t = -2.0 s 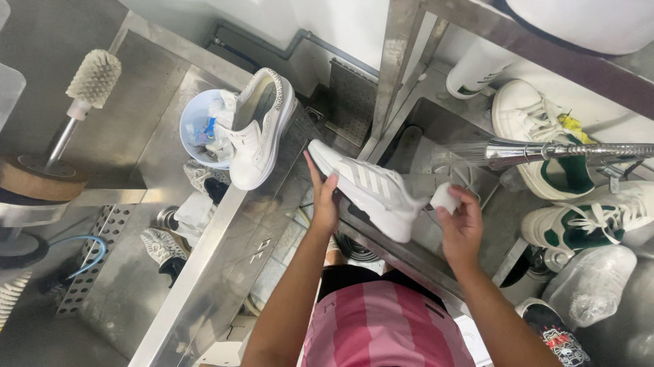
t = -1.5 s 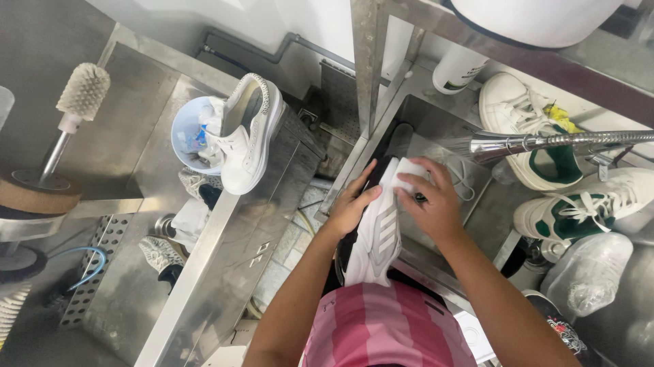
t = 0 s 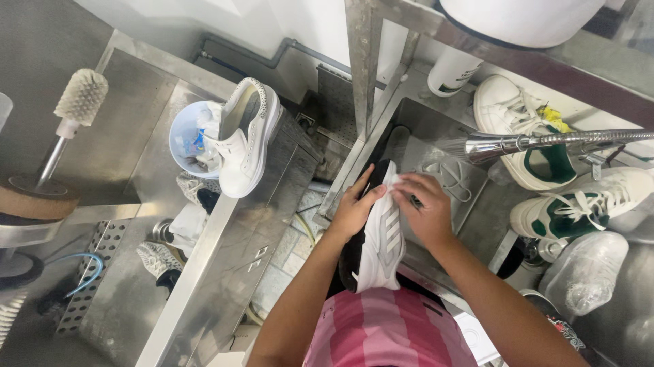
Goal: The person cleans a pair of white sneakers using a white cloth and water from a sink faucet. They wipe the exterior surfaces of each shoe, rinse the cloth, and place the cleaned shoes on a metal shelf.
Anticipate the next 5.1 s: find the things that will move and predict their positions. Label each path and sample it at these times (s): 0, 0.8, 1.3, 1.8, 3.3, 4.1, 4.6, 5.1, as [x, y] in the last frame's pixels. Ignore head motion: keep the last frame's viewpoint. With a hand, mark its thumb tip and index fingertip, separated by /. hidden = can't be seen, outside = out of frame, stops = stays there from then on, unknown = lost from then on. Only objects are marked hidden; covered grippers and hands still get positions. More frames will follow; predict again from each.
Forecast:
white three-stripe sneaker with black sole: [377, 232] [375, 229] [368, 225] [372, 215] [330, 200] [330, 197] [328, 196] [327, 192]
small white cleaning sponge: [400, 183] [391, 209] [448, 152] [456, 152] [354, 178] [337, 200] [344, 178] [340, 219]
left hand: [382, 186]/[371, 164] [379, 183]/[369, 161] [354, 193]/[362, 161] [337, 182]/[369, 176] [326, 233]/[309, 225] stops
right hand: [391, 198]/[393, 189] [384, 212]/[386, 205] [471, 142]/[448, 140] [477, 129]/[461, 138] [346, 190]/[352, 173] [332, 210]/[330, 203] [338, 193]/[337, 188] [331, 213]/[329, 208]

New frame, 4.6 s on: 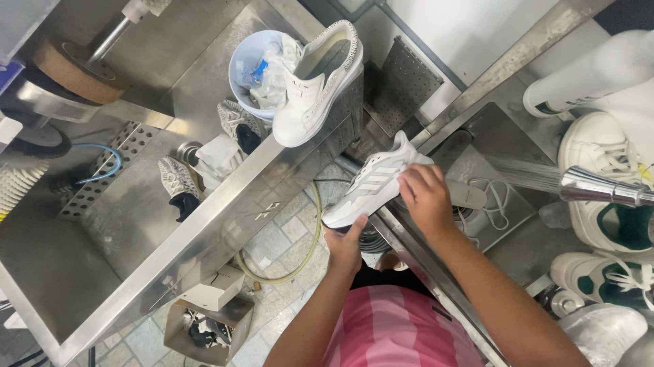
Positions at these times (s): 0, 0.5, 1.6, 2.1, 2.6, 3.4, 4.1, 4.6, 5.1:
white three-stripe sneaker with black sole: [375, 183] [374, 179] [378, 182] [378, 183] [379, 185] [403, 189] [444, 206] [427, 217] [421, 214]
small white cleaning sponge: [409, 173] [389, 213] [388, 213] [404, 199] [420, 184] hidden hidden [513, 184] [501, 187]
left hand: [362, 217]/[341, 204] [358, 215]/[337, 205] [363, 216]/[340, 204] [362, 216]/[340, 206] [366, 218]/[341, 208] [351, 228]/[338, 193] [404, 185]/[423, 183] [414, 181]/[447, 193] [414, 185]/[430, 198]
right hand: [396, 186]/[397, 180] [381, 203]/[382, 198] [383, 202]/[385, 197] [386, 197]/[387, 192] [410, 181]/[413, 175] [489, 178]/[462, 169] [515, 226]/[506, 208] [542, 184]/[516, 172] [523, 182]/[503, 170]

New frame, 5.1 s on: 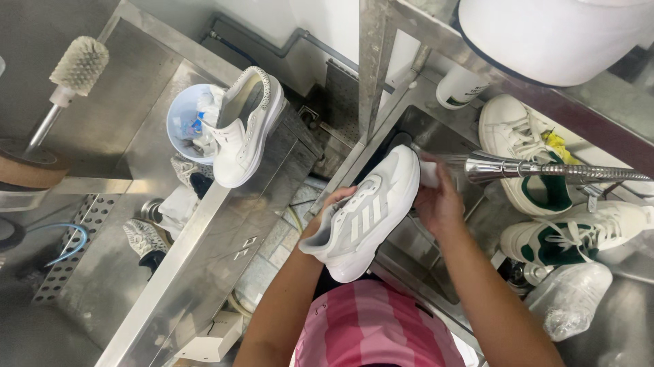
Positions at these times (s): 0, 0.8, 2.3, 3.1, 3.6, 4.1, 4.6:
white three-stripe sneaker with black sole: [366, 214] [336, 214] [330, 216] [336, 215] [337, 218] [329, 229] [340, 231]
small white cleaning sponge: [428, 174] [375, 180] [321, 251] hidden hidden [353, 239] [359, 237]
left hand: [353, 190]/[371, 198] [344, 261]/[312, 212] [334, 256]/[304, 239] [339, 261]/[308, 239] [337, 263]/[308, 239] [341, 265]/[293, 230] [349, 259]/[315, 217]
right hand: [444, 165]/[426, 158] [379, 176]/[377, 167] [323, 255]/[320, 248] [330, 258]/[326, 254] [342, 243]/[334, 241] [343, 243]/[345, 238] [346, 253]/[344, 250]

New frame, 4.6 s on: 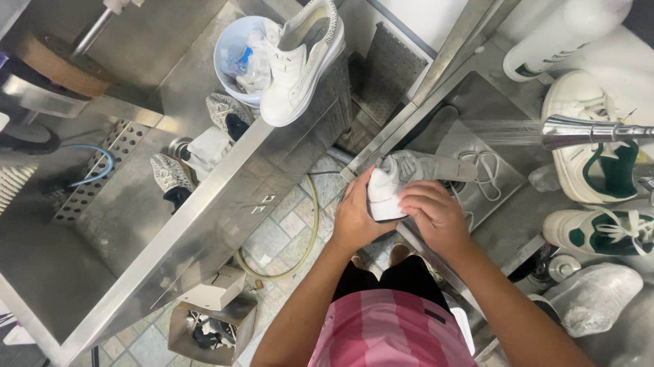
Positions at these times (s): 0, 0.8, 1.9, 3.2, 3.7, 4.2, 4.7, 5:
white three-stripe sneaker with black sole: [394, 183] [397, 190] [358, 192] [577, 333] outside outside hidden hidden
small white cleaning sponge: [418, 192] [441, 186] [410, 176] hidden hidden outside outside outside
left hand: [397, 217]/[370, 163] [432, 236]/[415, 173] [384, 212]/[385, 167] [650, 366]/[618, 314] outside outside unknown
right hand: [401, 207]/[400, 203] [443, 199]/[447, 192] [410, 174]/[411, 175] outside outside/[621, 364] outside unknown

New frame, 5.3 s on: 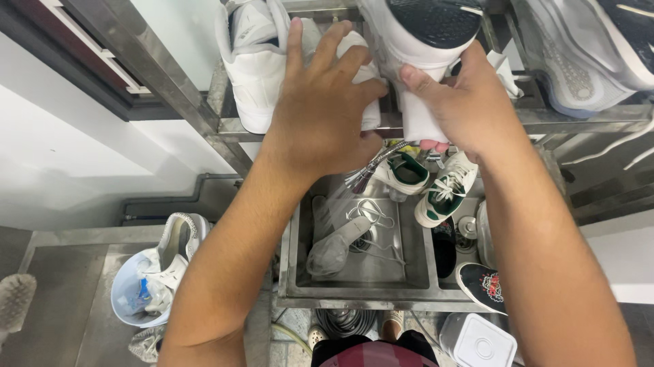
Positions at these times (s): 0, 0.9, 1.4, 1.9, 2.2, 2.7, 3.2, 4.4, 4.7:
white three-stripe sneaker with black sole: [424, 41] [395, 49] stops
small white cleaning sponge: [422, 117] [514, 177] [493, 253] [551, 252] [530, 221] [480, 232] [396, 231] [399, 248] [395, 247]
clear plastic bottle with white cap: [302, 42] [308, 63] stops
white wrapped bundle: [360, 71] [357, 88] stops
left hand: [367, 133]/[378, 95] [378, 158]/[395, 128] [352, 241]/[344, 232] [341, 212]/[342, 210] [336, 209]/[341, 212] [320, 191]/[331, 191] [328, 207]/[332, 213] [342, 204]/[341, 196] [321, 204]/[315, 195]
right hand: [404, 71]/[429, 39] [504, 158]/[499, 137] [485, 252]/[484, 246] [538, 241]/[540, 238] [521, 213]/[521, 210] [463, 221]/[461, 222] [393, 219]/[388, 220] [393, 246]/[394, 241] [386, 248]/[386, 241]

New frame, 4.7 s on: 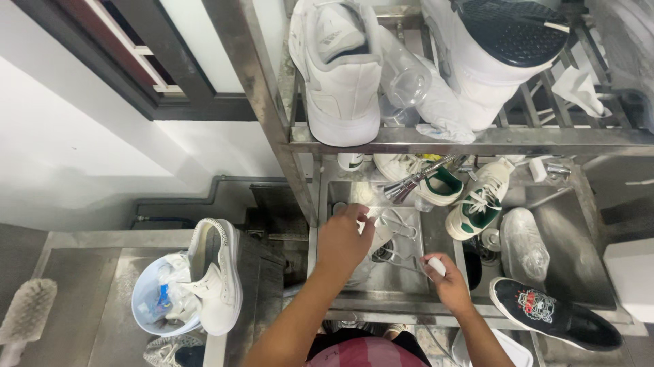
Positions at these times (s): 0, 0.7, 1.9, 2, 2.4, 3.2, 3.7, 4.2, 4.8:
small white cleaning sponge: [436, 266] [444, 244] [376, 291] [381, 286] hidden hidden hidden hidden hidden
white three-stripe sneaker with black sole: [339, 71] [329, 74] [345, 285] [351, 275] [383, 243] [395, 235] [393, 235] [410, 247] [413, 246]
left hand: [372, 222]/[364, 211] [389, 140]/[299, 109] [354, 347]/[313, 319] [365, 328]/[325, 305] [385, 287]/[366, 263] [387, 201]/[375, 186] [369, 187]/[366, 187] [386, 199]/[388, 198] [392, 205]/[379, 190]
right hand: [426, 267]/[426, 259] [434, 252]/[429, 237] [365, 281]/[361, 267] [371, 274]/[367, 262] [402, 267]/[392, 252] [404, 264]/[405, 220] [410, 256]/[408, 219] [439, 254]/[423, 236] [436, 258]/[423, 231]

